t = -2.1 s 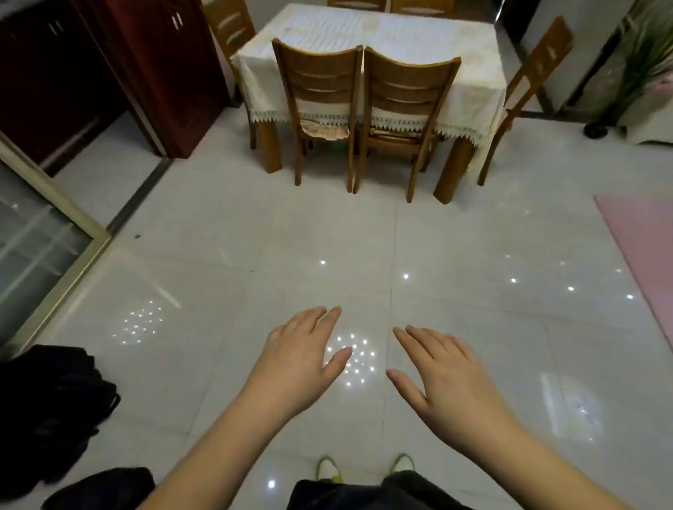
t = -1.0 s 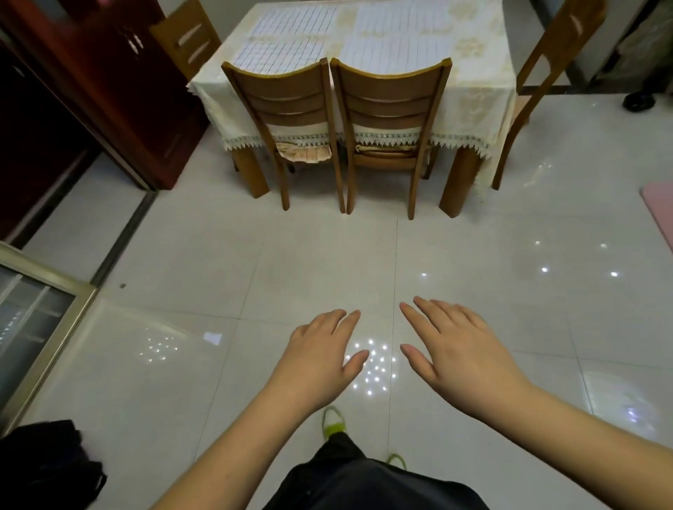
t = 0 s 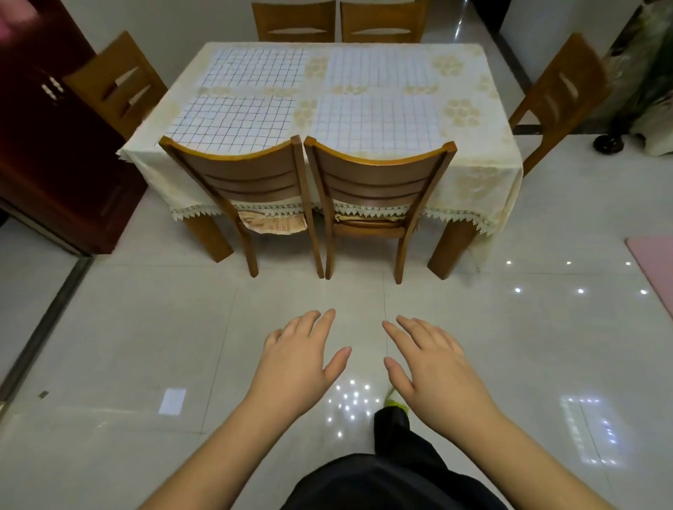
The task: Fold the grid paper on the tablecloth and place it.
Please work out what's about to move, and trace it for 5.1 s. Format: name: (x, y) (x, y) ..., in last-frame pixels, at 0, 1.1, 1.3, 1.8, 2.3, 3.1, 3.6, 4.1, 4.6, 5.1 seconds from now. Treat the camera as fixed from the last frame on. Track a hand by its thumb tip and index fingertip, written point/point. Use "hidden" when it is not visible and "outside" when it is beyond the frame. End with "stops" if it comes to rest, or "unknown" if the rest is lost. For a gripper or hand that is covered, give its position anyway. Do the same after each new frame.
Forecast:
left hand: (349, 341)/(334, 299) (378, 137)/(370, 121) (368, 123)/(361, 107) (376, 118)/(376, 102) (377, 120)/(374, 112) (362, 146)/(364, 140) (351, 149)/(358, 143) (347, 153)/(358, 143) (323, 140)/(334, 135) (314, 129)/(318, 132)
right hand: (391, 362)/(391, 339) (401, 139)/(402, 137) (394, 131)/(398, 132) (402, 102)/(404, 106) (393, 115)/(395, 110) (379, 145)/(378, 129) (378, 149)/(377, 134) (391, 147)/(384, 132) (414, 158)/(405, 146) (433, 145)/(430, 140)

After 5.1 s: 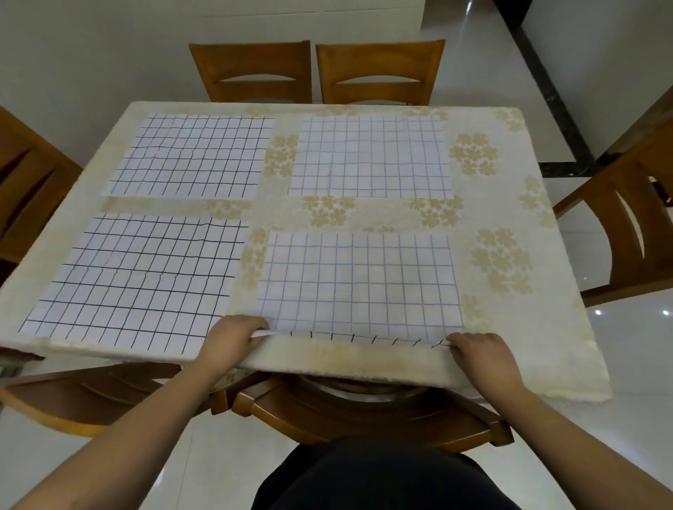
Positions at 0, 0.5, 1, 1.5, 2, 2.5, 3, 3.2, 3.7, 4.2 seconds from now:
white grid paper: (357, 287) (353, 283) (351, 281) (352, 278) stops
left hand: (260, 332)/(269, 333) (248, 281)/(246, 276) (257, 251)/(257, 258) (261, 246)/(253, 241) (262, 246)/(258, 258) (263, 244)/(259, 253) (266, 244)/(261, 253) (263, 243)/(260, 250) (292, 255)/(292, 245) (338, 296)/(338, 277)
right hand: (462, 363)/(457, 357) (451, 296)/(456, 290) (450, 283)/(448, 280) (442, 257)/(444, 252) (437, 255)/(439, 258) (436, 253)/(439, 257) (438, 253)/(441, 255) (438, 254)/(442, 256) (424, 255)/(431, 250) (346, 308)/(348, 287)

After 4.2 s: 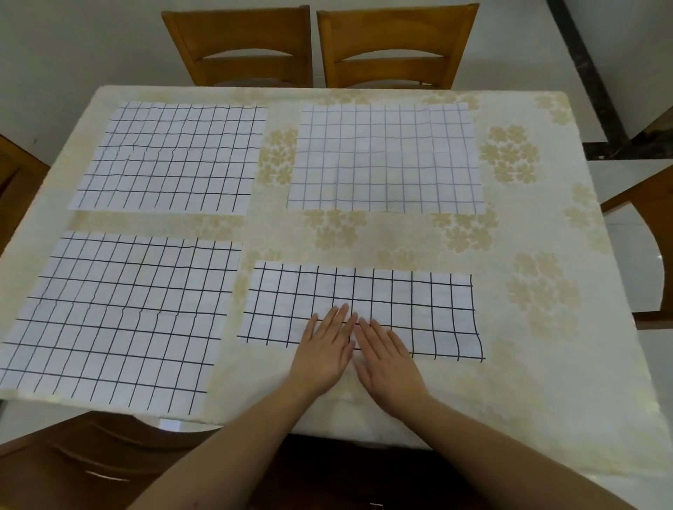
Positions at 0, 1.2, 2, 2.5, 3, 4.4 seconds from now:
left hand: (348, 340)/(348, 314) (314, 347)/(309, 315) (285, 359)/(279, 325) (289, 374)/(290, 339) (281, 365)/(282, 335) (244, 337)/(241, 343)
right hand: (359, 359)/(361, 329) (414, 383)/(424, 347) (370, 385)/(381, 346) (374, 386)/(384, 348) (420, 388)/(440, 356) (341, 396)/(351, 351)

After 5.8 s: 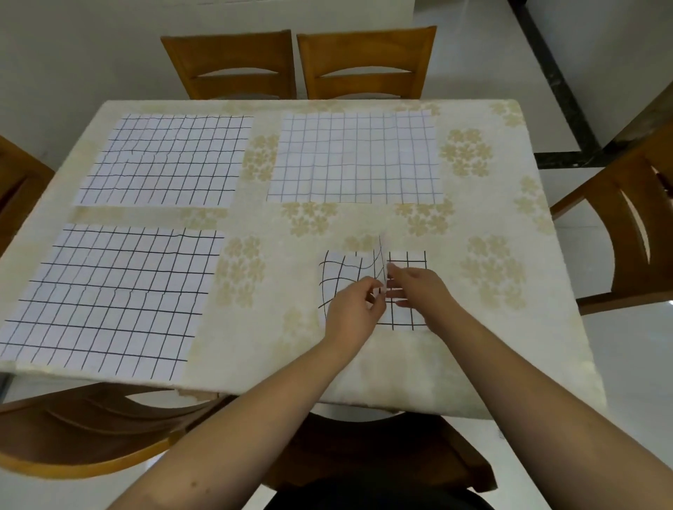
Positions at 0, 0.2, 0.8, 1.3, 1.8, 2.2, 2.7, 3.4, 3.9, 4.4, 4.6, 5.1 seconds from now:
white grid paper: (370, 284) (378, 283) stops
left hand: (381, 293)/(382, 290) (398, 302)/(401, 296) (364, 310)/(362, 288) (357, 311)/(355, 286) (361, 310)/(357, 288) (360, 310)/(357, 290) (357, 313)/(356, 290) (359, 313)/(357, 290) (359, 316)/(355, 292) (348, 308)/(338, 283) (339, 292)/(323, 270) (356, 280)/(345, 254)
right hand: (389, 263)/(384, 278) (399, 276)/(402, 294) (426, 295)/(434, 308) (425, 291)/(428, 297) (429, 292)/(431, 297) (429, 291)/(428, 294) (430, 291)/(429, 291) (435, 288)/(438, 284) (376, 332)/(377, 307) (400, 329)/(403, 302) stops

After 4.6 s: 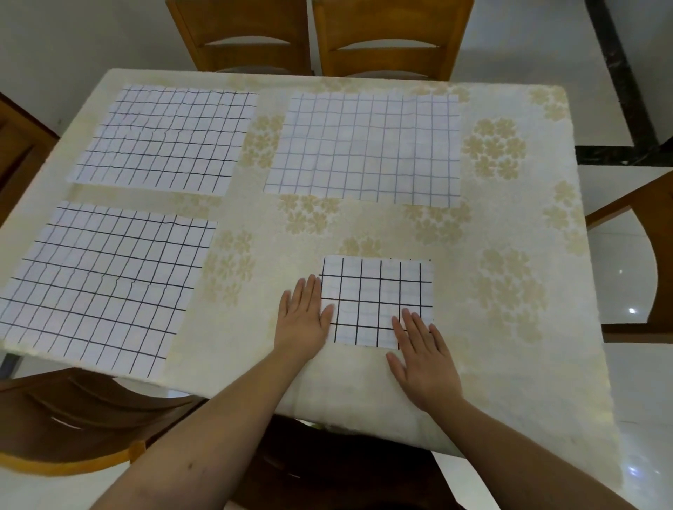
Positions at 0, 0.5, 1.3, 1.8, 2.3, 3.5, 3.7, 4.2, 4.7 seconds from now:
white grid paper: (375, 301) (375, 301) (374, 301) (375, 308) (374, 315) (392, 314) stops
left hand: (328, 303)/(315, 276) (350, 289)/(340, 259) (318, 326)/(312, 333) (322, 324)/(318, 314) (331, 331)/(334, 323) (372, 355)/(375, 324) (372, 355)/(374, 323) (370, 353)/(373, 324) (362, 337)/(371, 324)
right hand: (392, 351)/(400, 318) (392, 352)/(399, 318) (392, 352)/(398, 318) (366, 362)/(367, 332) (360, 368)/(360, 333) (414, 316)/(417, 321) (419, 314)/(418, 328) (418, 312)/(422, 311) (402, 328)/(398, 308)

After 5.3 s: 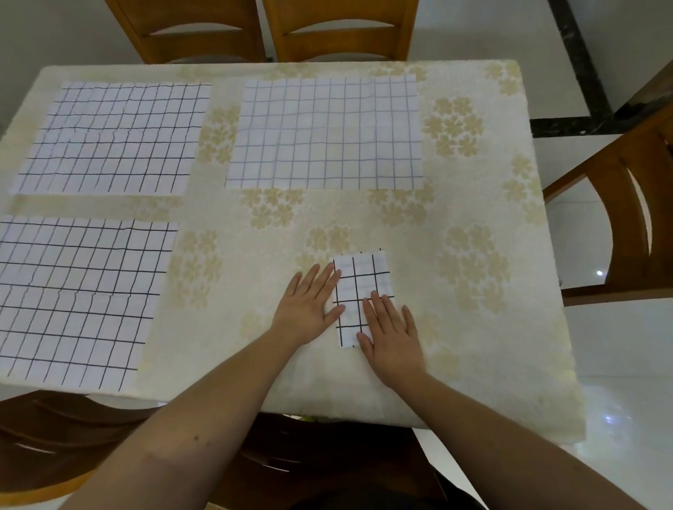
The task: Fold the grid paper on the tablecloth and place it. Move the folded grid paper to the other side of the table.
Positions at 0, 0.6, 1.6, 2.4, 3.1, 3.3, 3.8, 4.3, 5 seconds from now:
white grid paper: (363, 295) (364, 297) (349, 321) (338, 335) (362, 357) (371, 366) (398, 396) (510, 471) outside
left hand: (340, 304)/(333, 271) (347, 260)/(330, 251) (314, 299)/(310, 298) (303, 335)/(293, 340) (321, 342)/(322, 355) (327, 346)/(321, 369) (351, 364)/(341, 346) (466, 422)/(447, 450) outside
right hand: (363, 332)/(370, 302) (363, 330)/(372, 304) (385, 339)/(408, 315) (378, 339)/(390, 331) (397, 353)/(393, 359) (409, 363)/(406, 369) (444, 416)/(438, 421) (566, 495)/(552, 502) outside

